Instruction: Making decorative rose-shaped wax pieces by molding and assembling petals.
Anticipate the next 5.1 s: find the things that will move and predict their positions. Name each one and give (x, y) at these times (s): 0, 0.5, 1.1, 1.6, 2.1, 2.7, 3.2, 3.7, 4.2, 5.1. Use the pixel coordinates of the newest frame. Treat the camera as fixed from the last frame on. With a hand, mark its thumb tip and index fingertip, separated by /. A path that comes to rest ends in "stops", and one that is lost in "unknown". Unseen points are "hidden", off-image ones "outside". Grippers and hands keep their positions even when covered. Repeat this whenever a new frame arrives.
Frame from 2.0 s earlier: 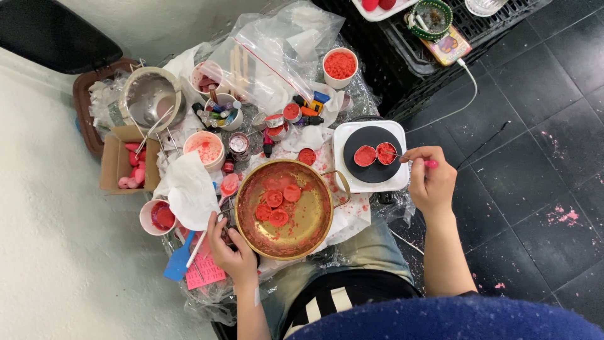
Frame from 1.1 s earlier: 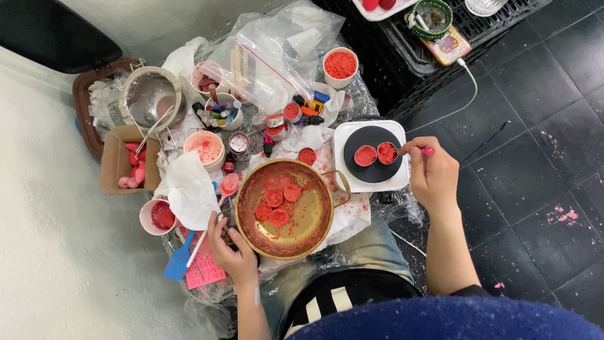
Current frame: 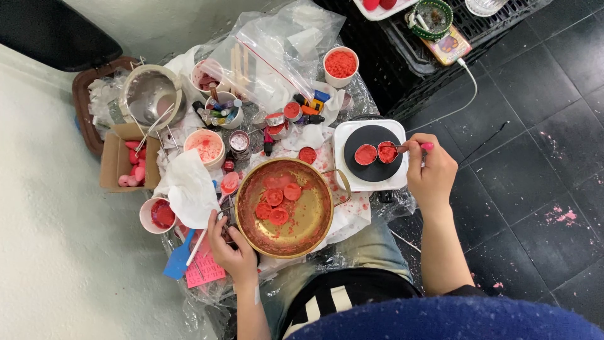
pink-handled metal tool: (412, 146) (414, 147) (415, 145) (420, 147) (422, 154) (420, 151) (422, 155) (420, 156) (428, 154) (421, 151)
right hand: (414, 138)/(409, 142) (416, 138)/(411, 142) (418, 137)/(415, 140) (425, 140)/(419, 143) (426, 148)/(417, 145) (426, 147)/(418, 146) (429, 148)/(421, 148) (422, 149)/(417, 150) (439, 145)/(430, 148) (423, 145)/(416, 148)

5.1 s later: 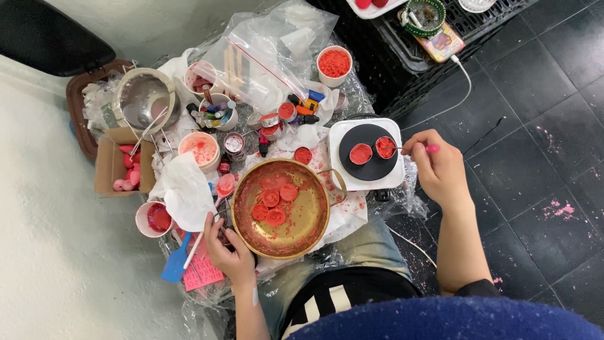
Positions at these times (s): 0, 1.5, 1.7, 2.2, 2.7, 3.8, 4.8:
right hand: (417, 142)/(411, 145) (398, 145)/(409, 144) (402, 146)/(408, 143) (398, 145)/(401, 142) (405, 145)/(401, 147) (415, 141)/(409, 146) (413, 148)/(410, 153)

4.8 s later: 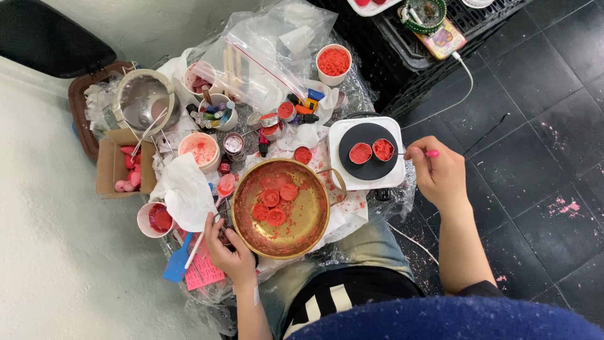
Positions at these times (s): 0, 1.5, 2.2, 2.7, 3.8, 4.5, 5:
pink-handled metal tool: (415, 154) (377, 193) (330, 223) (371, 199) (421, 151) stops
small metal tin of crumbled red wax: (382, 149) (394, 158) stops
left hand: (227, 229)/(219, 221) (231, 236)/(222, 227) (250, 235)/(242, 236) (209, 278)/(200, 276) (381, 159)/(382, 149) (375, 163)/(381, 151) (376, 162)/(383, 149)
right hand: (412, 146)/(409, 152) (372, 183)/(368, 182) (323, 221)/(319, 218) (361, 192)/(357, 191) (421, 145)/(419, 149) (414, 142)/(411, 146) (416, 143)/(414, 146)

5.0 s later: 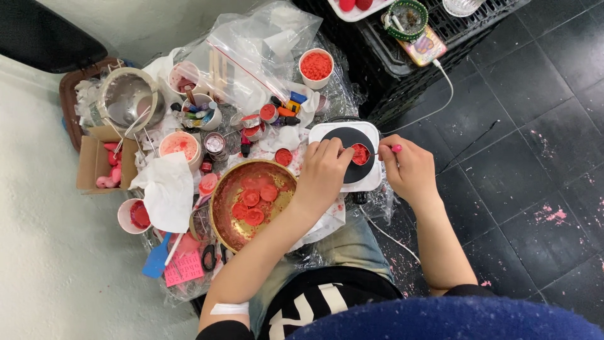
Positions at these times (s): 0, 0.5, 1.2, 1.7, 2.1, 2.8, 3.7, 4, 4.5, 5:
pink-handled metal tool: (384, 151) (388, 152) (381, 155) (370, 157) (371, 156) (358, 176) (326, 209) (330, 207) (331, 195) (354, 175)
metal tweezers: hidden hidden (320, 168) (320, 167) (319, 163) (285, 186) (267, 200) stops
left hand: (343, 162)/(350, 149) (338, 164)/(341, 155) (317, 172)/(318, 164) (318, 171)/(319, 164) (316, 170)/(316, 162) (285, 191)/(283, 183) (264, 207)/(261, 200) stops
right hand: (382, 145)/(381, 147) (388, 144)/(386, 148) (377, 149)/(372, 152) (361, 153)/(360, 155) (365, 151)/(363, 154) (356, 171)/(352, 171) (325, 209)/(325, 206) (332, 206)/(328, 203) (330, 190)/(327, 191) (359, 172)/(355, 173)

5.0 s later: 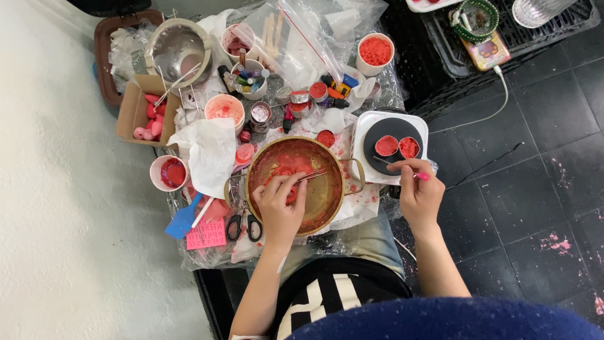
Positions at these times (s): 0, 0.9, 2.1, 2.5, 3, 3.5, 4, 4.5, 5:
pink-handled metal tool: (400, 167) (405, 159) (408, 162) (408, 163) (412, 163) (419, 163) (433, 159) (434, 160) (437, 161)
right hand: (406, 164)/(401, 164) (403, 154)/(398, 154) (408, 158)/(402, 156) (408, 157)/(402, 156) (412, 157)/(407, 156) (419, 156)/(413, 155) (437, 154)/(430, 153) stops

